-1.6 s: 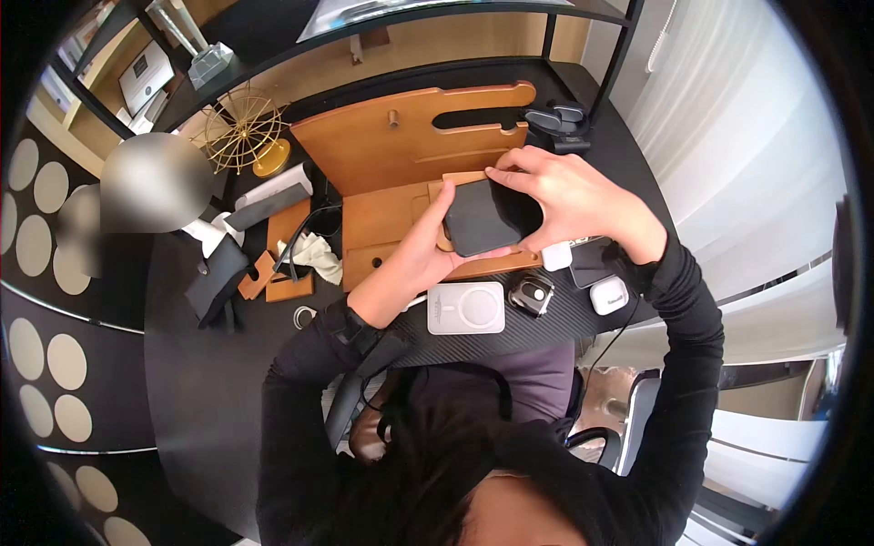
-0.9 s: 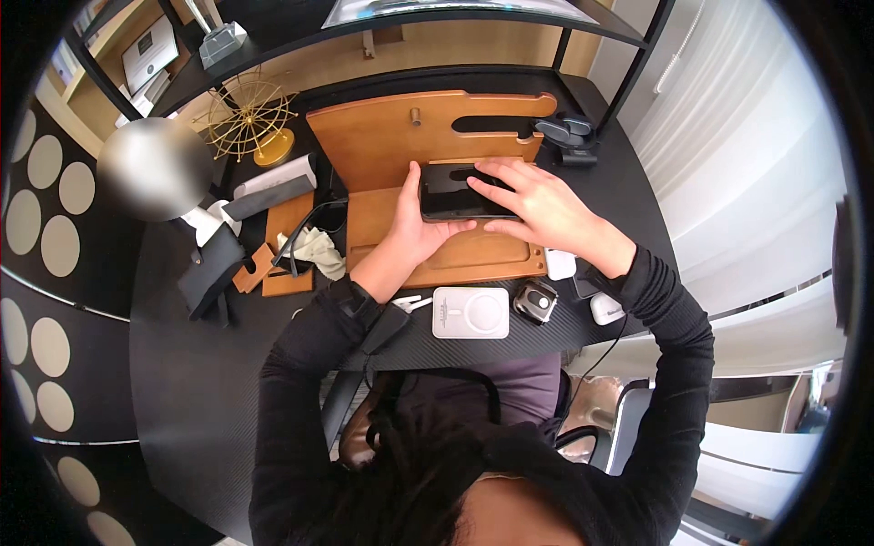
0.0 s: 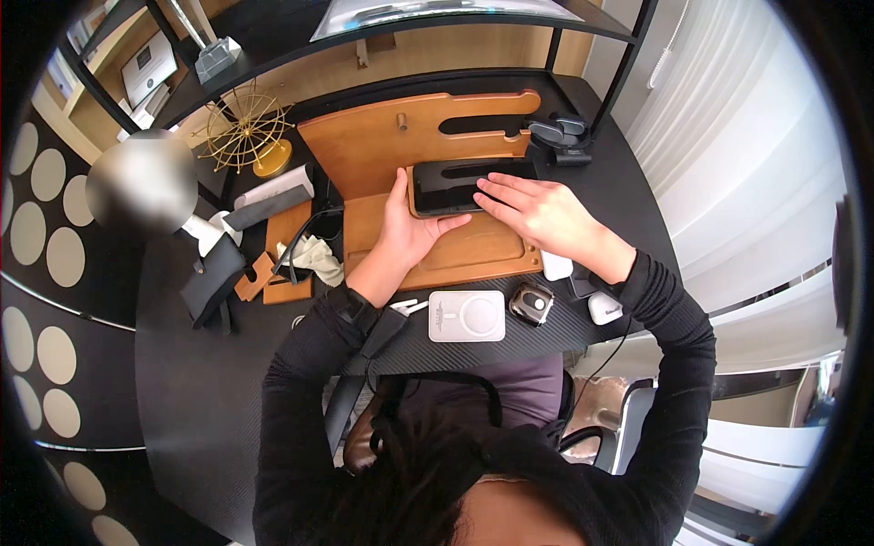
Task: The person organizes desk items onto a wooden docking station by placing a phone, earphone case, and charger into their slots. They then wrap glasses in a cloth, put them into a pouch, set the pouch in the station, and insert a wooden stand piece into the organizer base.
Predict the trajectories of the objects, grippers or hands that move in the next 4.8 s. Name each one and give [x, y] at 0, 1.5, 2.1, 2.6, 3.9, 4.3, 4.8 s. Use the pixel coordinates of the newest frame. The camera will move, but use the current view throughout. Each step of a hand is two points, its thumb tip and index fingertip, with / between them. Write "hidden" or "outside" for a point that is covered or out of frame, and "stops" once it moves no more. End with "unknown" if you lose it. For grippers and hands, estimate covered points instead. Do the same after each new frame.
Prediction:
silver tin lid: hidden [640, 275] [605, 267] [596, 269] [480, 216] stops
small tin base with dark lining: [580, 284] [580, 284] [580, 284] [587, 279] [479, 221] stops
white earphone case with lettering: [605, 307] [605, 307] [605, 307] [608, 312] [399, 281] [387, 269] [393, 252]
left hand: [397, 168]/[444, 169] [379, 173]/[373, 149] [495, 349]/[526, 319] [582, 364]/[615, 331] [403, 287]/[412, 256] [390, 273]/[391, 246] [392, 265]/[397, 240]
right hand: [513, 219]/[485, 193] [641, 305]/[638, 258] [625, 291]/[603, 265] [610, 293]/[585, 267] [512, 239]/[502, 228] [553, 262]/[554, 242] [557, 279]/[551, 248]

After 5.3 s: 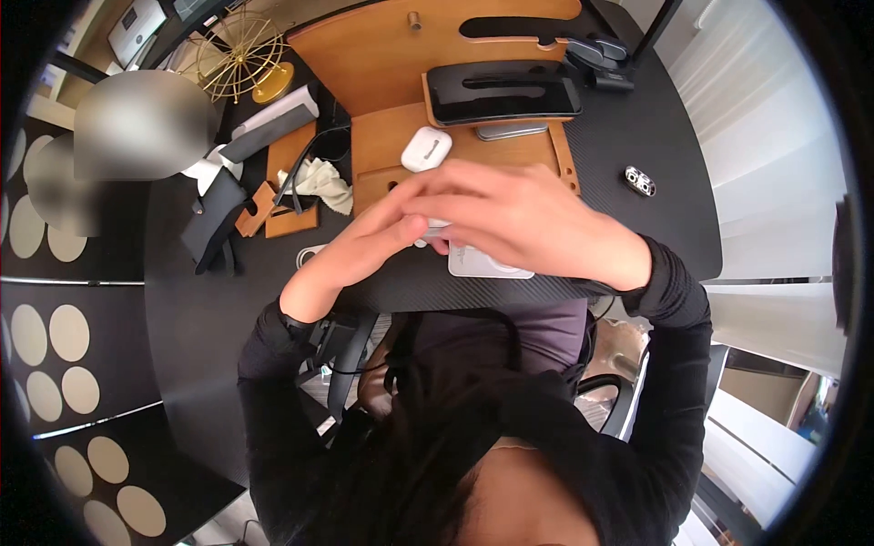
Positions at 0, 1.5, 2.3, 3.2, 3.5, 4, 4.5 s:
white earphone case: [433, 231] [369, 232] [373, 247] [384, 250] [384, 247] [376, 235] [379, 236]
pair of white earbuds: hidden [392, 177] [369, 233] [378, 227] [378, 237] [375, 218] [382, 224]
left hand: [421, 220]/[450, 181] [374, 252]/[351, 190] [394, 263]/[361, 216] [393, 276]/[378, 215] [393, 270]/[383, 216] [388, 254]/[368, 204] [386, 259]/[368, 210]
right hand: [459, 230]/[431, 206] [418, 192]/[404, 183] [377, 245]/[355, 227] [398, 246]/[372, 237] [404, 240]/[373, 231] [398, 224]/[393, 210] [393, 234]/[407, 216]

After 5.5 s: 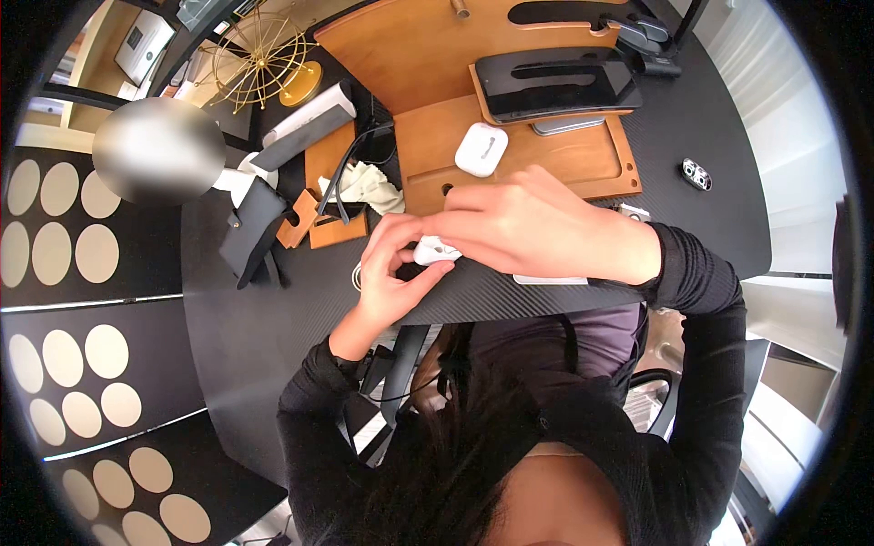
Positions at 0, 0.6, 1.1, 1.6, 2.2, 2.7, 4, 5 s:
white earphone case: [436, 250] [435, 251] [437, 247] [466, 198] [516, 134] [522, 133] [538, 126] [538, 126]
small silver oval gadget: [696, 173] [696, 173] [696, 173] [696, 173] [700, 170] [716, 175] [678, 202] [678, 226]
black and silver charger: [632, 214] [632, 214] [632, 214] [632, 214] [632, 214] [632, 214] [632, 214] [645, 236]
left hand: [447, 265]/[428, 220] [444, 266]/[429, 222] [443, 260]/[432, 234] [462, 231]/[447, 167] [513, 155]/[496, 106] [513, 145]/[503, 108] [636, 274]/[620, 223] [632, 263]/[666, 204]
right hand: [466, 250]/[440, 231] [456, 248]/[446, 231] [490, 214]/[496, 198] [661, 253]/[652, 207] [703, 215]/[698, 184] [579, 246]/[574, 207] [673, 214]/[660, 182] [667, 252]/[660, 195]

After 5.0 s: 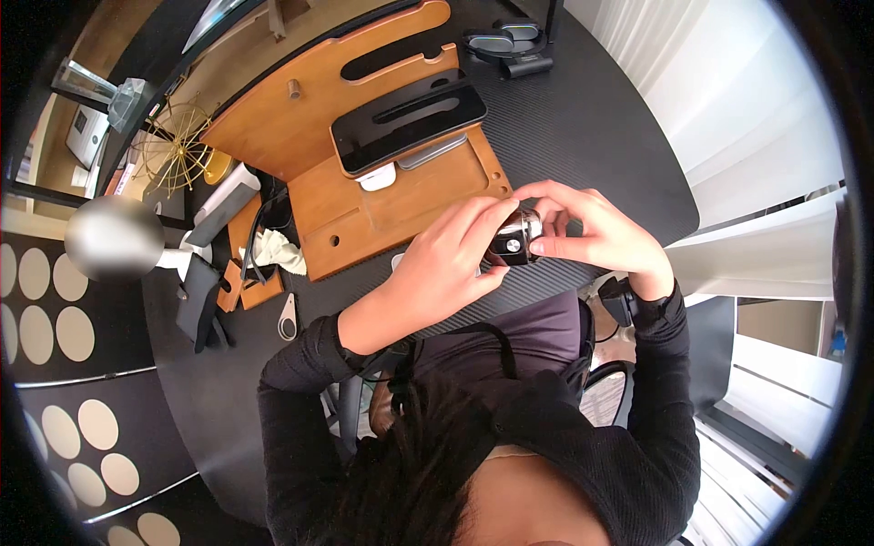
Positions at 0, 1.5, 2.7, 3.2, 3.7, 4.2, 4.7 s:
black and silver charger: [513, 239] [458, 166] stops
white magnetic power bank: [400, 262] [400, 214] [371, 204] stops
dark wristwatch: [503, 40] [500, 39] [448, 30] [429, 30] stops
teardrop metal ring tool: [288, 318] [288, 318] [288, 318] [280, 334] [299, 319] [290, 95] [282, 109]
left hand: [500, 269]/[513, 205] [402, 246]/[391, 199] [267, 271]/[261, 254] [213, 287]/[206, 271] [237, 268]/[223, 250] [264, 269]/[242, 241] [187, 295]/[176, 278]
right hand: [533, 249]/[514, 196] [508, 88]/[502, 53] [484, 39]/[478, 12] [293, 336]/[283, 328] [313, 325]/[303, 310] [279, 103]/[288, 80] [278, 118]/[278, 99]

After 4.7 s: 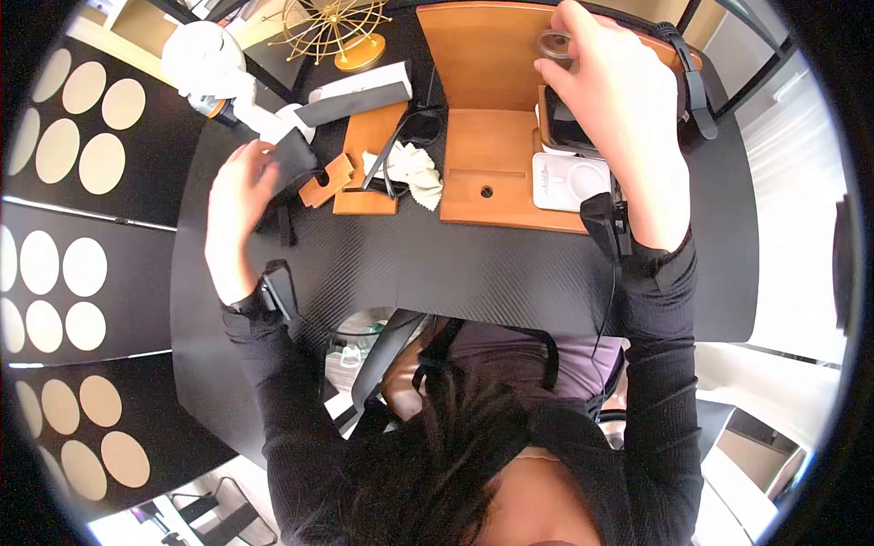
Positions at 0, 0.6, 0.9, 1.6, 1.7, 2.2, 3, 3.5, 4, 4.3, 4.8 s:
black leather glasses pouch: [287, 171] [283, 178] [284, 177] [282, 144] [282, 142] [319, 105] [359, 128] [380, 131] [350, 131] [358, 138] [351, 140]
black glasses: [406, 142] [406, 142] [406, 142] [397, 172] [399, 178] [277, 190] hidden hidden [410, 169] [405, 160] [391, 141]
cream cleaning cloth: [411, 172] [411, 172] [411, 172] [394, 182] [393, 191] [287, 244] hidden hidden hidden [360, 125] hidden
left hand: [275, 169]/[270, 144] [265, 202]/[252, 153] [277, 201]/[258, 150] [299, 149]/[262, 125] [303, 145]/[263, 120] [310, 162]/[283, 143] [398, 189]/[325, 111] [404, 182]/[367, 123] [366, 157]/[341, 121] [363, 157]/[343, 124] [358, 161]/[345, 133]
right hand: [562, 54]/[579, 41] [554, 56]/[557, 27] [552, 66]/[551, 37] [411, 172]/[388, 164] [416, 168]/[397, 164] [300, 237]/[290, 191] [396, 145]/[395, 127] [417, 148]/[427, 134] [413, 156]/[398, 134] [437, 111]/[417, 90] [386, 168]/[372, 144]

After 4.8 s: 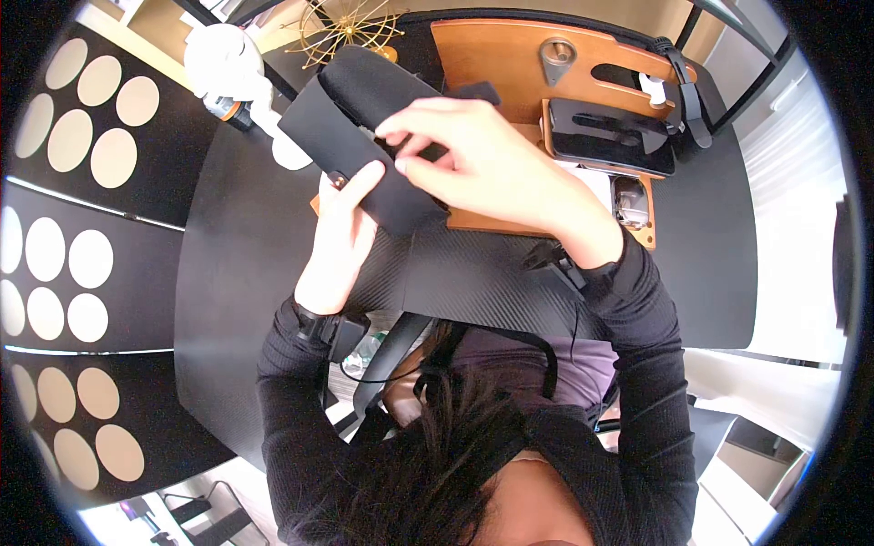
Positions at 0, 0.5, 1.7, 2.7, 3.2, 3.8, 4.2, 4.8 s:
black leather glasses pouch: [369, 143] [358, 155] [419, 186] [507, 105] [513, 93] [522, 82] [496, 43] [475, 46]
grey folding glasses case: [369, 101] [369, 101] [369, 101] [380, 98] [369, 97] [496, 107] [510, 113] [498, 114]
left hand: [372, 166]/[360, 139] [341, 175]/[373, 146] [423, 217]/[395, 146] [377, 120]/[373, 79] [372, 107]/[379, 81] [506, 138]/[470, 69] [439, 143]/[407, 72] [333, 221]/[342, 179]
right hand: [401, 170]/[388, 148] [464, 99]/[437, 57] [426, 189]/[437, 176] [502, 78]/[500, 62] [508, 64]/[504, 54] [519, 40]/[510, 23] [491, 110]/[466, 66] [506, 109]/[475, 61]

